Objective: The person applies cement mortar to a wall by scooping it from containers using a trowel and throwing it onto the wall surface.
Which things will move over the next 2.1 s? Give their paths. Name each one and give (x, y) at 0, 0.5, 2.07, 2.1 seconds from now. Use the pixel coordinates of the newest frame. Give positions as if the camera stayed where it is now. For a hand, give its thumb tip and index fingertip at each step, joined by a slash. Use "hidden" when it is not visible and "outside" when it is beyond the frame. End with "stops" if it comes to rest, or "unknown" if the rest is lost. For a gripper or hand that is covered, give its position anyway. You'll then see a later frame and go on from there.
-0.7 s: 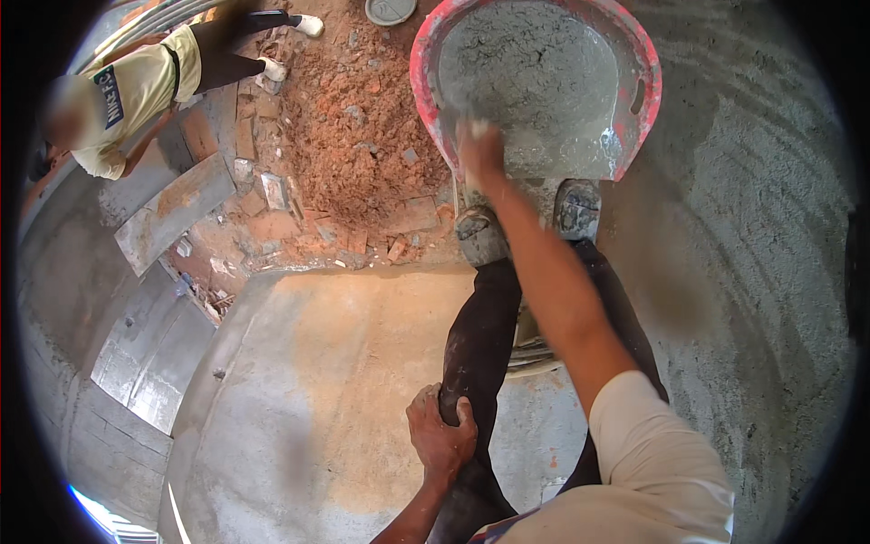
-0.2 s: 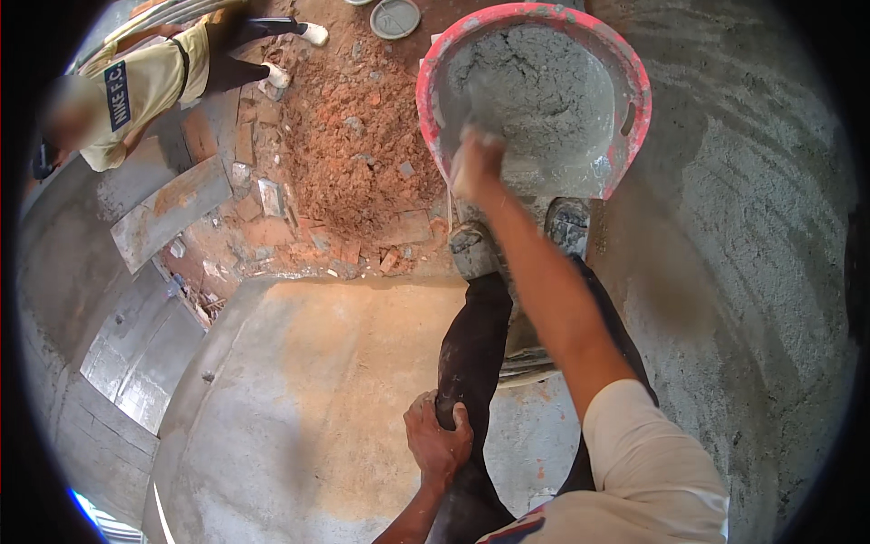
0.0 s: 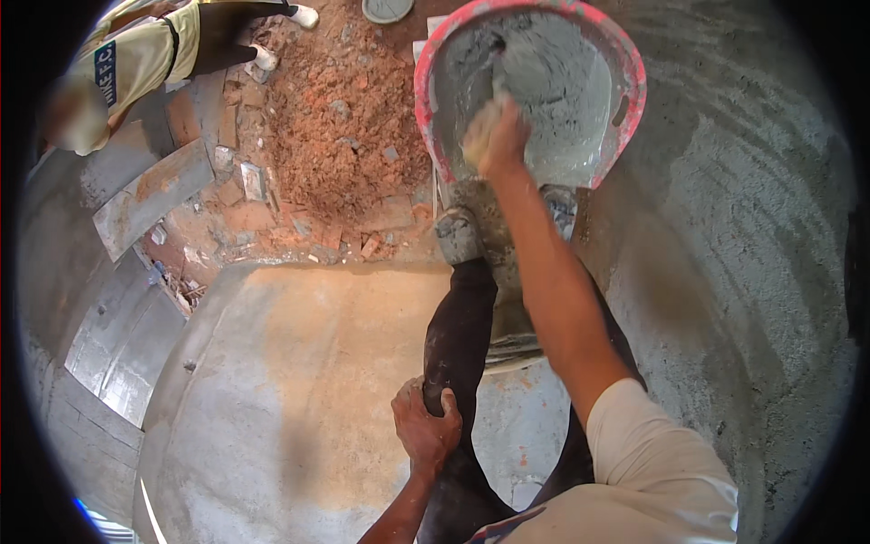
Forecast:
mason's trowel with wooden handle: (503, 73) (558, 74) hidden hidden
left hand: (448, 393)/(427, 379) (448, 391)/(429, 377) (434, 338)/(420, 322) (432, 335)/(419, 323)
right hand: (500, 101)/(492, 118) (545, 103)/(537, 122) unknown

